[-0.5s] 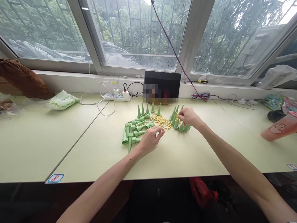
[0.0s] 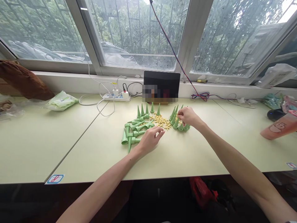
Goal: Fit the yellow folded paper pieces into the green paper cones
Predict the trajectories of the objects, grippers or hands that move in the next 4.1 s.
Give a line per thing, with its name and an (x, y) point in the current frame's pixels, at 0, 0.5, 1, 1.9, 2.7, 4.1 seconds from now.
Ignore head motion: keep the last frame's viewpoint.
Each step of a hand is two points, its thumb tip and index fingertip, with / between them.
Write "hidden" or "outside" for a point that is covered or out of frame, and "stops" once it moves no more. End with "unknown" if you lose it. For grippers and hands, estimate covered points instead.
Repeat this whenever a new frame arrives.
green cone: (150, 125) (150, 125) (150, 125) (151, 128) (158, 126) (161, 123)
left hand: (163, 132)/(164, 134) (163, 131)/(164, 134) (165, 139)/(165, 142) (166, 142)/(163, 148) (166, 139)/(161, 145) (159, 128)/(159, 128)
right hand: (178, 116)/(178, 120) (179, 117)/(177, 118) (160, 125)/(160, 127) (152, 126)/(150, 125) (160, 129)/(157, 126) (160, 125)/(160, 126)

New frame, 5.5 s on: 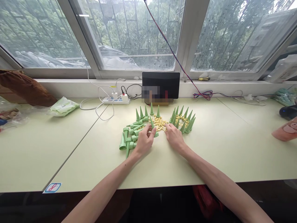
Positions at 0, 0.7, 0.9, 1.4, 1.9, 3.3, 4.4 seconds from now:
small yellow piece: (165, 128) (158, 130) stops
left hand: (157, 128)/(155, 131) (155, 127)/(157, 126) stops
right hand: (167, 131)/(163, 128) (161, 132)/(159, 133) (161, 130)/(159, 131) (159, 130)/(158, 130) (159, 130)/(158, 130) (160, 129)/(161, 130) (161, 130)/(160, 133)

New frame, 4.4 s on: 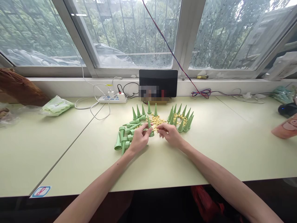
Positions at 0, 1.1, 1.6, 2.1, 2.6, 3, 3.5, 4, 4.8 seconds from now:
left hand: (153, 128)/(154, 125) (153, 130)/(155, 127) (153, 129)/(155, 128) (154, 130)/(156, 128) (154, 131)/(155, 132) (155, 132)/(155, 133) (153, 128)/(154, 127) (153, 129)/(155, 129) (155, 131)/(157, 129)
right hand: (159, 129)/(157, 132) (159, 130)/(159, 134) (158, 130)/(159, 134) (156, 132)/(154, 131) (157, 132)/(158, 137) (157, 132)/(159, 138) (155, 134)/(154, 130) (155, 136)/(156, 136) (157, 131)/(162, 139)

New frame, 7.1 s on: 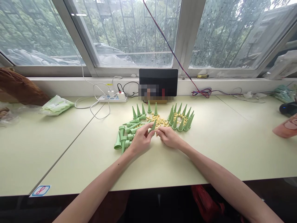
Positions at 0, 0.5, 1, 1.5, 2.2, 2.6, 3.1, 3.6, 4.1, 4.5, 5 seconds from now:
green cone: (154, 127) (152, 127) (153, 129) (155, 130) (156, 130) (158, 122) (153, 131) (155, 126) (156, 125) (157, 124) (154, 132)
small yellow piece: (156, 132) (157, 128) (157, 128) (159, 127) (160, 128) (162, 124) (158, 128) (159, 129) (160, 129) (161, 126) (158, 127)
left hand: (155, 130)/(156, 127) (149, 122)/(148, 126) (153, 125)/(152, 125) (156, 129)/(154, 122) (156, 130)/(156, 123) (150, 123)/(150, 124) (152, 123)/(155, 137) (157, 129)/(158, 132) (156, 131)/(161, 126) (154, 126)/(154, 122) (156, 127)/(151, 136)
right hand: (157, 131)/(159, 137) (158, 128)/(159, 133) (158, 128)/(160, 133) (160, 127)/(162, 133) (159, 124)/(163, 132) (162, 122)/(165, 130) (159, 127)/(160, 134) (160, 126)/(164, 133) (159, 125)/(163, 134) (161, 123)/(164, 131) (159, 127)/(158, 132)

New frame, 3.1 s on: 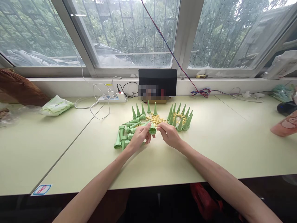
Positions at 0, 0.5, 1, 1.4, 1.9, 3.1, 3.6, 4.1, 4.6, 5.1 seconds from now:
green cone: (153, 130) (154, 126) (156, 125) (156, 124) (154, 131) (155, 127) (154, 128) (154, 127) (155, 126) (156, 125)
left hand: (151, 123)/(154, 137) (156, 129)/(157, 131) (155, 130)/(160, 125) (153, 126)/(154, 121) (155, 126)/(150, 136) (155, 130)/(156, 124) (151, 123)/(152, 133) (154, 128)/(154, 128) (155, 132)/(156, 125) (150, 124)/(152, 135)

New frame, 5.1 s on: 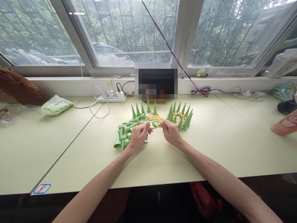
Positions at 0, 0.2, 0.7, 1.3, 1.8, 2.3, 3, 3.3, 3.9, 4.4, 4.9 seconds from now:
green cone: (155, 124) (154, 129) (156, 132) (155, 127) (156, 124) (155, 129) (155, 125) (156, 126) (155, 131) (155, 132) (156, 129)
left hand: (150, 123)/(152, 134) (153, 125)/(151, 137) (157, 130)/(151, 134) (155, 130)/(156, 125) (148, 120)/(150, 131) (153, 124)/(153, 135) (156, 131)/(158, 126) (155, 129)/(158, 124) (156, 126)/(153, 135) (157, 131)/(152, 132) (155, 130)/(158, 126)

